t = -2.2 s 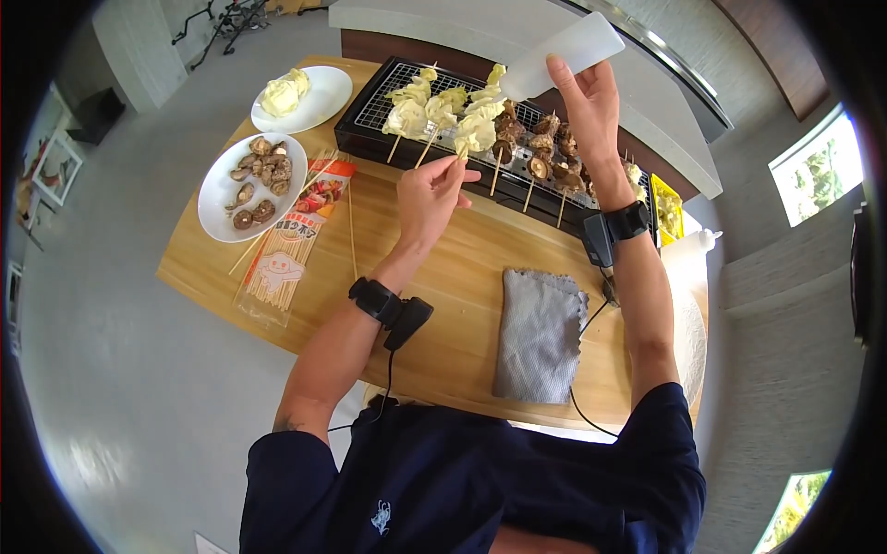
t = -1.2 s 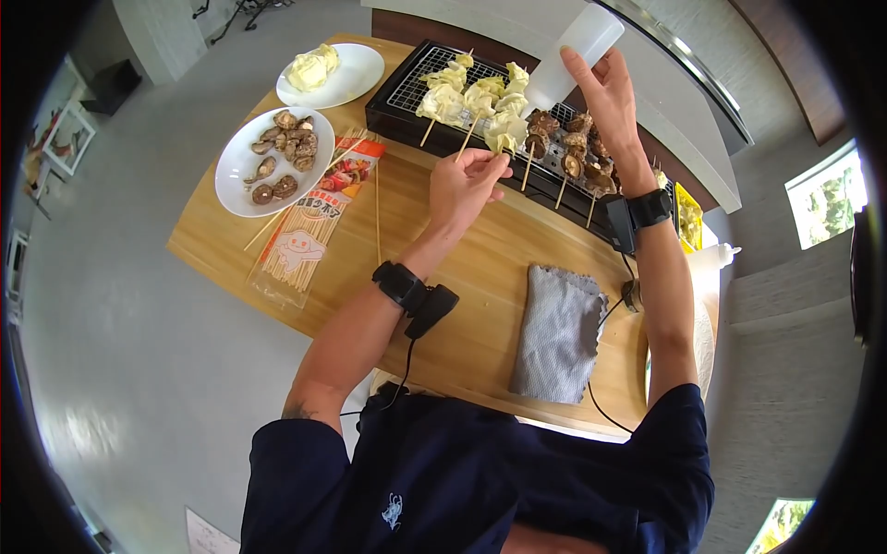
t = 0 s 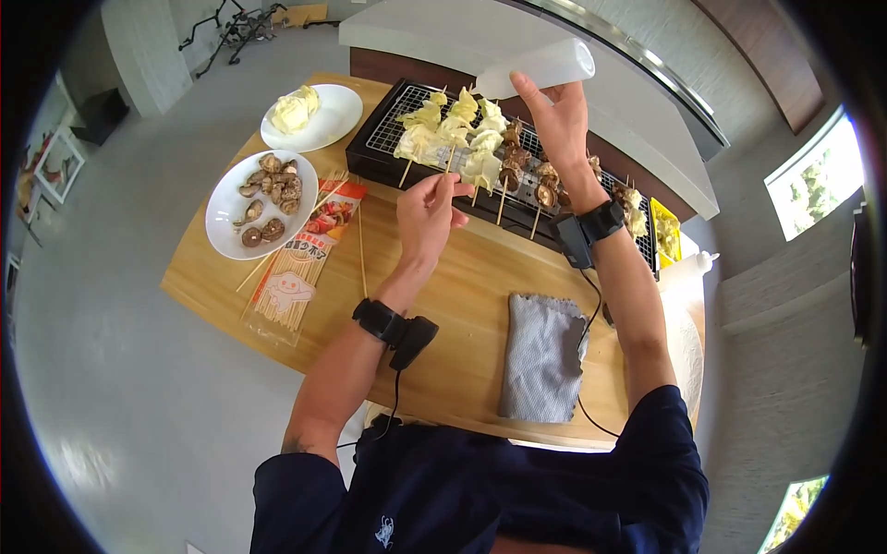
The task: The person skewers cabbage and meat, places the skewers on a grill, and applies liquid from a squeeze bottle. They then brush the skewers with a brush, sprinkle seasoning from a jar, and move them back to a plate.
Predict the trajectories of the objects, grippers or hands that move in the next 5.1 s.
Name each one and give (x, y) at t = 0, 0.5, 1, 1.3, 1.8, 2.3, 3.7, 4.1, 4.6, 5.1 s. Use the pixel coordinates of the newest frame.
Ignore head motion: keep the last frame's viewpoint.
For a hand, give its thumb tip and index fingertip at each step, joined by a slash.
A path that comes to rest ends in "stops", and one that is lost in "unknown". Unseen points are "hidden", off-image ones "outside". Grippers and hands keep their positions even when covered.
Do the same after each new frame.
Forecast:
translucent squeeze bottle: (535, 69) (529, 77) (525, 80) (512, 80) (519, 70) (526, 69) (628, 133) (724, 246) (726, 300) (707, 285)
left hand: (449, 175)/(460, 179) (442, 171)/(449, 167) (410, 159)/(448, 181) (383, 171)/(420, 179) (406, 159)/(418, 170) (402, 161)/(419, 169) (402, 166)/(414, 173) (405, 159)/(422, 172) (414, 161)/(441, 179) (412, 162)/(442, 178)
right hand: (514, 77)/(538, 63) (510, 82)/(533, 70) (506, 88)/(526, 75) (493, 89)/(514, 72) (501, 78)/(518, 63) (511, 76)/(527, 60) (673, 111)/(645, 97) (718, 264)/(733, 231) (726, 300)/(721, 286) (699, 291)/(695, 279)

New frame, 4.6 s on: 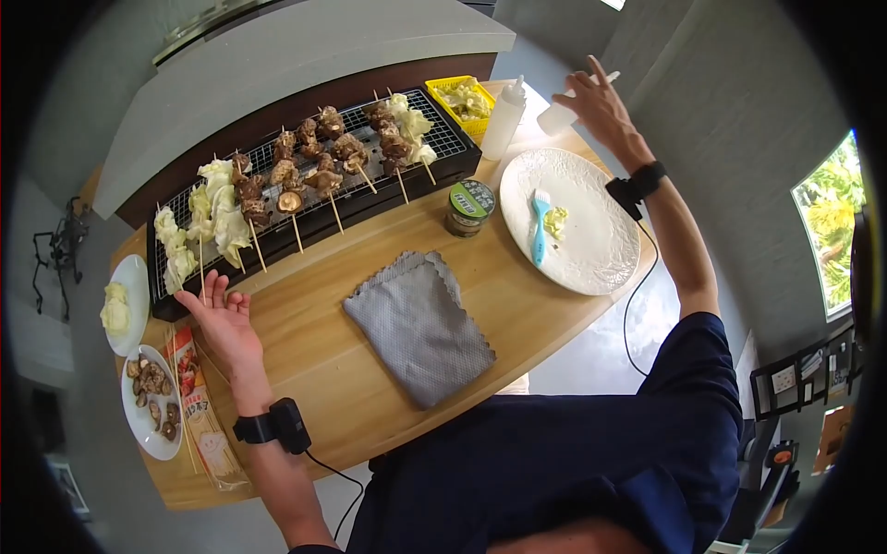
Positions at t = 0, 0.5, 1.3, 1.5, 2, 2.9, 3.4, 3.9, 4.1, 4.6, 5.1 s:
translucent squeeze bottle: (568, 109) (537, 112) (521, 111) stops
light blue basting brush: (539, 227) (539, 227) (539, 227) (539, 225) (491, 91) (157, 165) (158, 256) (156, 168) (164, 151) (153, 242) (163, 168)
cabbage skewer: (173, 249) (174, 249) (171, 248) (170, 254) (164, 259) (162, 262) (157, 268) (157, 264) stops
left hand: (178, 291)/(215, 272) (177, 293)/(213, 272) (177, 294)/(215, 269) (167, 302)/(204, 278) (175, 289)/(195, 279) (177, 300)/(192, 287) (173, 300)/(188, 287) stops
right hand: (575, 106)/(557, 99) (541, 121)/(526, 114) (555, 233)/(533, 226) (547, 241)/(529, 235) (489, 76)/(462, 78) (142, 151)/(149, 160) (146, 278)/(141, 265) (136, 155)/(143, 160) (148, 146)/(155, 143) (130, 240)/(137, 239) (150, 153)/(152, 162)

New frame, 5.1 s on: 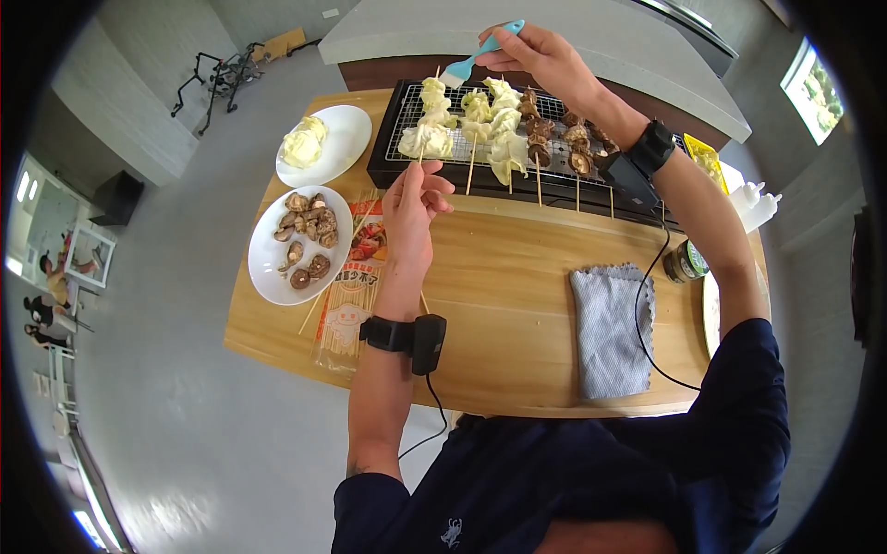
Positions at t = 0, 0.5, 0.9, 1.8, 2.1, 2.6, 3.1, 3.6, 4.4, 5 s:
light blue basting brush: (480, 54) (507, 34) (512, 43) (497, 43) (452, 85) (453, 71) (498, 60) (527, 63) (548, 62) (506, 68)
cabbage skewer: (431, 122) (444, 99) (420, 96) (432, 129) (435, 136) (436, 131) (435, 126) (411, 115) (433, 129) (433, 129)
left hand: (413, 165)/(438, 166) (423, 162)/(447, 163) (422, 160)/(444, 160) (413, 172)/(415, 171) (422, 173)/(436, 182) (418, 170)/(440, 172) (415, 166)/(436, 166) (396, 164)/(414, 156) (415, 168)/(424, 213) (472, 166)/(475, 177)
right hand: (500, 34)/(481, 41) (532, 22)/(509, 32) (547, 28)/(524, 38) (537, 21)/(506, 24) (460, 53)/(451, 65) (463, 54)/(456, 57) (519, 39)/(509, 50) (540, 47)/(536, 57) (565, 51)/(551, 49) (513, 45)/(507, 53)

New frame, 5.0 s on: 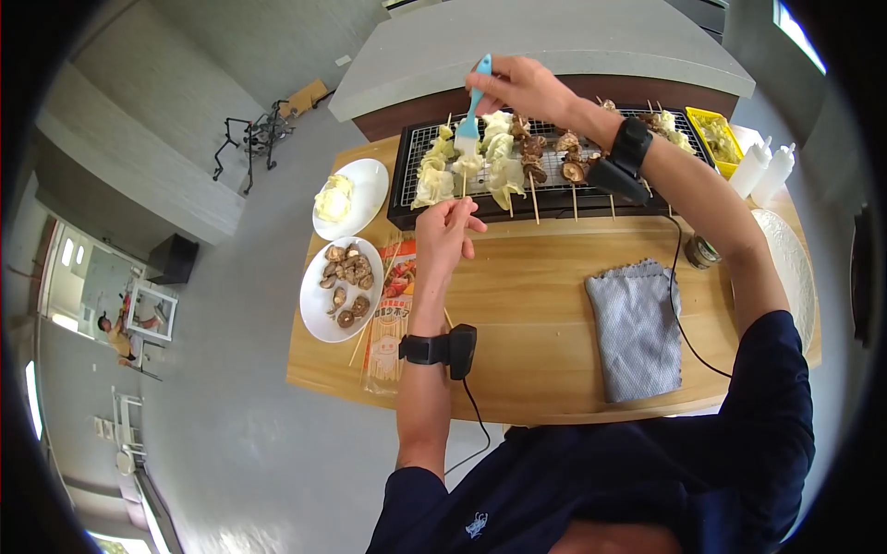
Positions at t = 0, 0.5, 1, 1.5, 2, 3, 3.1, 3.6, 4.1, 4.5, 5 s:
light blue basting brush: (474, 102) (472, 70) (471, 101) (473, 86) (478, 122) (519, 125) (515, 111) (503, 99) (526, 99) (552, 76) (528, 118)
cabbage skewer: (500, 159) (500, 159) (500, 159) (500, 159) (500, 159) (500, 155) (502, 155) (495, 152) (478, 146) (475, 127) (488, 149)
left hand: (468, 199)/(476, 208) (458, 203)/(471, 210) (461, 204)/(479, 210) (460, 206)/(479, 209) (459, 205)/(480, 209) (522, 202)/(513, 223) (521, 205)/(517, 225) (502, 202)/(508, 218) (475, 190)/(494, 195) (468, 188)/(491, 190) (495, 199)/(513, 201)
right hand: (470, 81)/(472, 88) (477, 50)/(470, 53) (479, 69)/(473, 82) (479, 62)/(473, 70) (483, 96)/(479, 106) (520, 90)/(518, 106) (516, 78)/(513, 93) (510, 89)/(505, 89) (550, 72)/(527, 80) (590, 47)/(561, 53) (552, 77)/(532, 92)

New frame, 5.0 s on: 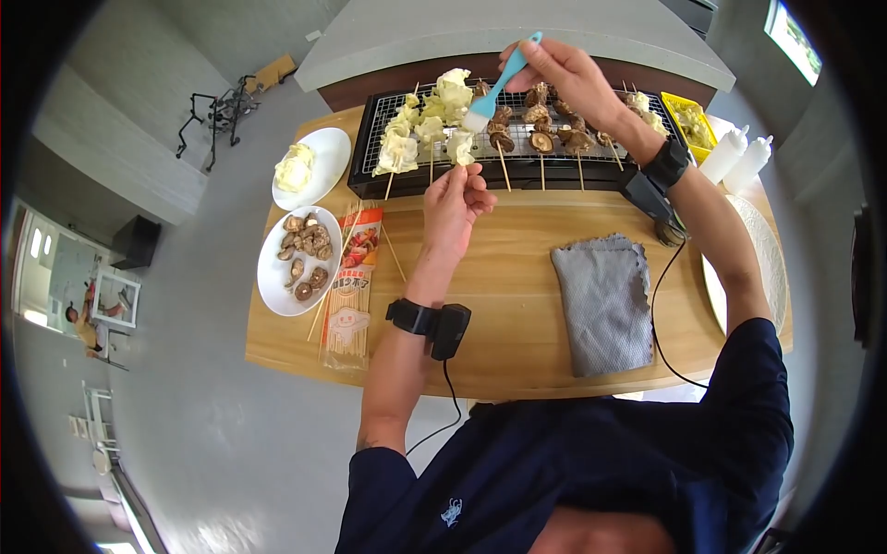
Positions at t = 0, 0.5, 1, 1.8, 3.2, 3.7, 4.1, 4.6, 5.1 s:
light blue basting brush: (500, 83) (483, 47) (502, 83) (531, 65) (526, 69) (536, 80) (552, 71) (574, 88) (616, 73)
meat and mushroom skewer: (498, 125) (498, 125) (498, 125) (502, 110) (495, 118) (487, 114) (495, 101) (489, 110) (511, 106)
left hand: (460, 166)/(479, 168) (456, 168)/(477, 174) (458, 166)/(479, 172) (505, 170)/(518, 178) (506, 179)/(524, 185) (502, 171)/(518, 177) (502, 168)/(519, 172) (497, 167)/(515, 170) (503, 160)/(517, 159)
right hand: (528, 44)/(506, 59) (496, 27)/(487, 31) (521, 49)/(508, 63) (549, 41)/(537, 45) (545, 57)/(530, 56) (559, 59)/(544, 65) (572, 63)/(556, 63) (600, 66)/(581, 76) (650, 65)/(627, 60)

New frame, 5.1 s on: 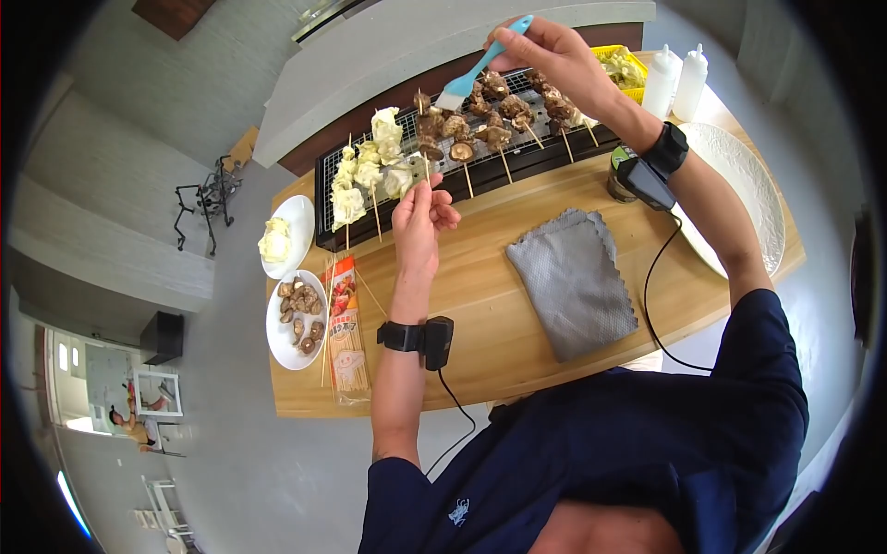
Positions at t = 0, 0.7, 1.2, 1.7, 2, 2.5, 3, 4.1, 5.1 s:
light blue basting brush: (481, 64) (463, 102) (447, 54) (441, 108) (449, 115) (441, 60) (433, 114) (462, 102) (462, 41)
meat and mushroom skewer: (428, 127) (412, 139) stops
meat and mushroom skewer: (456, 130) (456, 130) (454, 127) (450, 133) (445, 132) (440, 134) (432, 142) (433, 139) (442, 134)
meat and mushroom skewer: (488, 120) (488, 120) (488, 120) (488, 120) (488, 120) (488, 120) (488, 120) (488, 120) (467, 119)
left hand: (425, 183)/(441, 177) (450, 187)/(492, 195) (461, 177)/(483, 175) (462, 177)/(478, 179) (460, 179)/(480, 182) (450, 183)/(476, 183) (444, 184)/(470, 179) (447, 181)/(473, 183) (492, 167)/(510, 166)
right hand: (505, 39)/(490, 44) (458, 69)/(456, 76) (446, 32)/(454, 43) (445, 83)/(441, 84) (442, 83)/(445, 86) (451, 35)/(447, 41) (432, 82)/(431, 87) (468, 62)/(467, 71) (456, 23)/(459, 28)

